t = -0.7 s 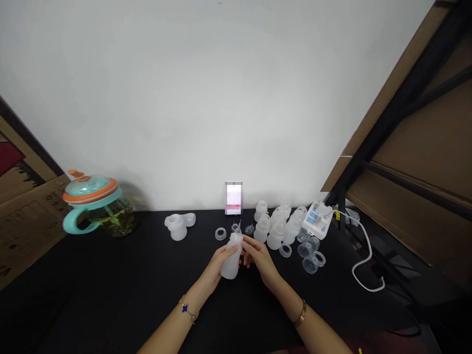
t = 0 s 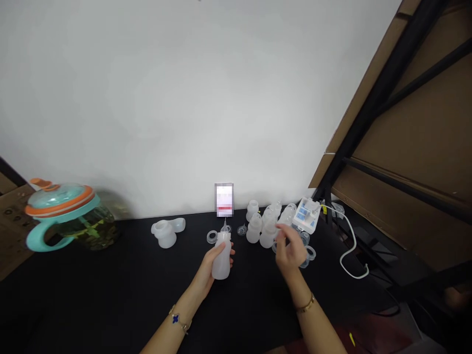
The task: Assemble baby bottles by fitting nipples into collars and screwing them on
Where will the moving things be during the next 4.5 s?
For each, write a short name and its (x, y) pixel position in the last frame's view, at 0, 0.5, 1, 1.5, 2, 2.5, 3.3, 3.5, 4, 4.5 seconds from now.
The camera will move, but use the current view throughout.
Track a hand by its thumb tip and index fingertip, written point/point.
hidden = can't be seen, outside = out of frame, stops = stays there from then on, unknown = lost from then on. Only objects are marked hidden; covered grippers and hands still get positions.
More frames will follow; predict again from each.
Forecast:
clear plastic bottle cap: (294, 231) (294, 230) (294, 230) (296, 226) (316, 211) (247, 241) (246, 247) (246, 244) stops
right hand: (280, 233)/(275, 226) (298, 226)/(297, 218) (291, 235)/(293, 223) (293, 227)/(296, 219) (308, 215)/(326, 206) (255, 238)/(246, 230) (246, 233)/(239, 241) (247, 234)/(237, 239) (242, 238)/(239, 244) (243, 235)/(237, 239)

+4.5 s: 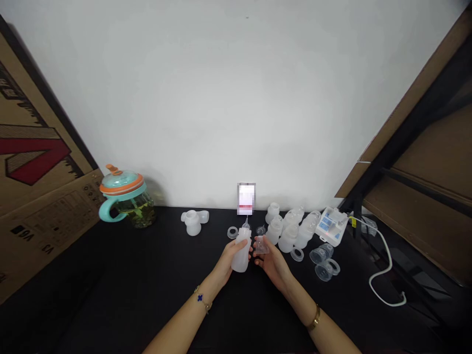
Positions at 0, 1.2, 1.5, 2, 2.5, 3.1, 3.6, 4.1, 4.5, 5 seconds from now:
frosted baby bottle with nipple: (242, 250) (244, 256) (242, 255) (240, 253) (240, 263) (243, 280) (245, 286) (245, 281) stops
left hand: (247, 239)/(250, 242) (246, 238)/(254, 245) (241, 235)/(251, 244) (237, 232)/(250, 242) (238, 232)/(251, 251) (257, 254)/(258, 275) (263, 263)/(260, 283) (260, 254)/(259, 277) (259, 251)/(260, 275) (258, 250)/(259, 273)

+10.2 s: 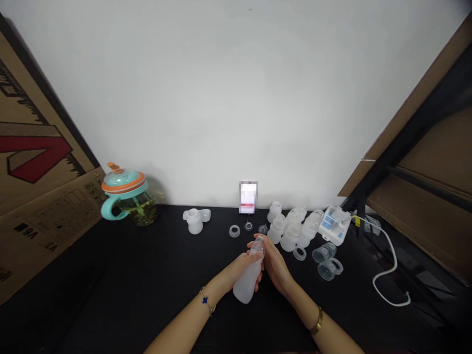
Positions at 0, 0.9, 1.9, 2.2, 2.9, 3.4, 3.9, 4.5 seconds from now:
frosted baby bottle with nipple: (249, 275) (248, 274) (248, 273) (248, 273) (247, 266) (249, 261) (252, 263) (253, 265)
clear plastic bottle cap: (257, 247) (257, 245) (256, 246) (257, 243) (251, 239) (247, 235) (251, 237) (253, 239)
left hand: (262, 251)/(262, 268) (257, 246)/(262, 266) (257, 246)/(261, 265) (249, 237)/(263, 264) (247, 235)/(258, 254) (244, 234)/(257, 247) (248, 236)/(257, 245) unknown
right hand: (265, 237)/(255, 236) (265, 238)/(257, 235) (263, 238)/(254, 237) (261, 241)/(254, 236) (253, 251)/(257, 229) (245, 254)/(252, 234) (257, 243)/(252, 237) (260, 242)/(253, 238)

